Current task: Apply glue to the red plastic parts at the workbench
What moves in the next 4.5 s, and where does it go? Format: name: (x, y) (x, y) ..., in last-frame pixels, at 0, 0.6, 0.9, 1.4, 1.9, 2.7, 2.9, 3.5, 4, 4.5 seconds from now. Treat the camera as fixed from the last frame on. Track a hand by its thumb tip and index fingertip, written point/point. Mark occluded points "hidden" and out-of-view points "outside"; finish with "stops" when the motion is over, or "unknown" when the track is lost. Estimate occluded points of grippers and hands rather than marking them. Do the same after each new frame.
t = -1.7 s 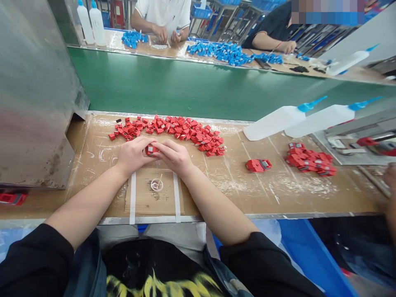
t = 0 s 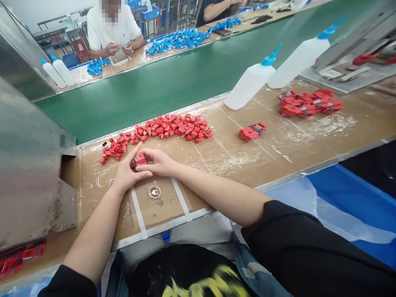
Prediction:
red plastic housing: (140, 160) (149, 147) (165, 155) (212, 152) (218, 145) (228, 133) stops
red plastic housing: hidden (128, 167) (123, 166) (115, 164) (131, 163) (139, 163) (140, 163) (142, 166) stops
thin glue stick: (155, 187) hidden hidden hidden hidden (156, 190) (158, 176) (155, 191) (148, 162) (149, 164)
left hand: (154, 174)/(142, 145) (133, 155)/(133, 144) (145, 163)/(145, 161) (104, 153)/(114, 160) (142, 165)/(139, 156) (151, 167)/(143, 157) (149, 168)/(144, 156) (151, 171)/(146, 160) stops
right hand: (137, 169)/(137, 161) (143, 157)/(145, 149) (153, 164)/(154, 154) (207, 154)/(205, 144) (148, 179)/(159, 178) (151, 184)/(169, 181) (152, 167)/(171, 169) (152, 191)/(167, 186) (149, 157)/(163, 165) (148, 160)/(164, 164)

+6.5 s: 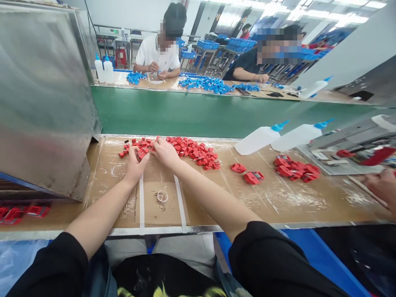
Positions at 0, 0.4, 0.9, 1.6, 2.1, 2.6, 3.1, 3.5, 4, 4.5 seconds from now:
red plastic housing: (142, 153) (149, 158) (152, 160) (157, 162) (158, 161) (155, 163) (162, 162) (161, 163) (158, 164) (154, 163)
left hand: (148, 153)/(141, 152) (156, 159)/(154, 155) unknown
right hand: (153, 150)/(154, 149) (167, 155)/(164, 153) (169, 157)/(168, 154) (161, 163)/(159, 159) (162, 166)/(160, 162) (162, 165)/(159, 161) (161, 168)/(157, 161) (159, 169)/(157, 163) (162, 162)/(155, 164) (161, 164)/(158, 162)

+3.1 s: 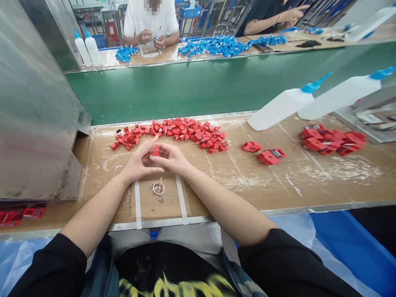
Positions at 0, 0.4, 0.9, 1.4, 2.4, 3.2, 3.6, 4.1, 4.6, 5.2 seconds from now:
red plastic housing: (154, 152) (152, 154) (149, 155) (146, 154) (154, 155) hidden hidden hidden hidden hidden
bunch of red plastic housings: (21, 215) (21, 215) (21, 215) (21, 215) (21, 215) (21, 215) (17, 220) (109, 201) (82, 220) (98, 174)
left hand: (160, 164)/(160, 142) (166, 164)/(161, 142) (161, 166)/(157, 149) (158, 161)/(151, 152) (162, 167)/(161, 145) (139, 184)/(144, 169) (8, 227)/outside (108, 216)/(102, 197) (63, 226)/(86, 207) (151, 151)/(140, 141)

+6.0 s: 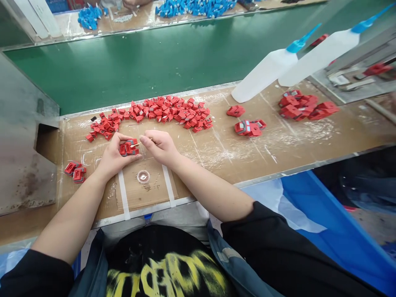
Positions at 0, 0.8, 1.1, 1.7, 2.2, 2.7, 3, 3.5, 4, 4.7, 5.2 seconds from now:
thin glue stick: (139, 144) (139, 154) (142, 174) (143, 173) (143, 173) (143, 173) (143, 173) (143, 173) (143, 173) (140, 169) (143, 172)
red plastic housing: (132, 147) (122, 141) (99, 137) (114, 137) (125, 140) (125, 144) (125, 146) (127, 136) (128, 136) (227, 125) (227, 125)
red plastic housing: (124, 149) (114, 144) (110, 143) (101, 142) (112, 146) (114, 148) (114, 150) (110, 149) (115, 145) (124, 146) (124, 146)
left hand: (142, 158)/(130, 141) (130, 145)/(118, 136) (100, 132)/(97, 134) (116, 142)/(107, 135) (132, 150)/(121, 136) (134, 152)/(124, 140) (133, 152)/(123, 141) (127, 151)/(120, 127) (129, 146)/(126, 128) (134, 144)/(133, 138) (137, 151)/(132, 134)
right hand: (140, 138)/(152, 148) (140, 146)/(156, 154) (136, 169)/(151, 169) (131, 133)/(135, 130) (130, 136)/(132, 132) (123, 147)/(120, 142) (122, 148)/(120, 143) (122, 147)/(121, 136) (122, 145)/(125, 139) (137, 171)/(149, 171) (138, 163)/(157, 168)

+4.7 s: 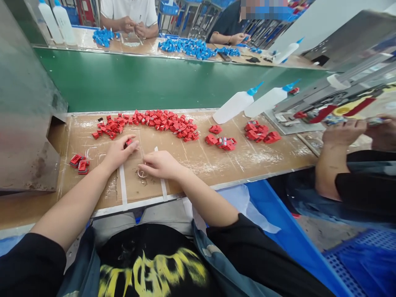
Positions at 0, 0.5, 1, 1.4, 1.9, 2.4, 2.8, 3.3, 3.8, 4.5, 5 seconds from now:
thin glue stick: (142, 165) (146, 166) (145, 143) (143, 142) (146, 168) stops
red plastic housing: (129, 144) (130, 144) (136, 145) (136, 146) (124, 137) (121, 133) (117, 131) (124, 138) (124, 134) (128, 137) (130, 139)
left hand: (140, 143)/(137, 138) (141, 149)/(138, 135) (145, 153)/(142, 140) (145, 154)/(142, 140) (136, 140)/(125, 130) (130, 135)/(121, 127) (129, 133)/(118, 121) (134, 143)/(128, 128) (134, 139)/(126, 125) (137, 144)/(131, 132) (138, 145)/(132, 134)
right hand: (139, 167)/(149, 168) (143, 158)/(157, 164) (152, 140)/(150, 149) (149, 140)/(149, 149) (145, 163)/(155, 169) (129, 123)/(129, 117) (130, 124)/(131, 121) (135, 132)/(135, 132) (165, 117)/(162, 116) (140, 132)/(141, 127) (145, 127)/(142, 122)

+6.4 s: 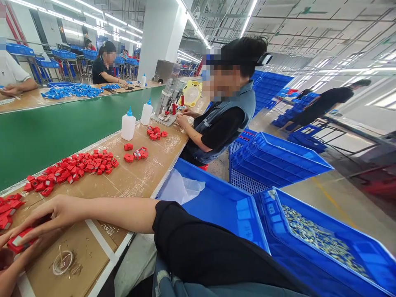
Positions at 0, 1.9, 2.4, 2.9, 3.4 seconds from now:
red plastic housing: (21, 240) (109, 188) hidden hidden hidden
red plastic housing: hidden (38, 247) (37, 246) (33, 238) (12, 244)
small cluster of assembled red parts: (141, 153) (141, 153) (146, 150) (149, 145) (149, 145)
right hand: (26, 234)/(17, 240) (102, 196)/(101, 186) (126, 155)/(126, 148) (133, 143)/(136, 151) (38, 262)/(72, 232)

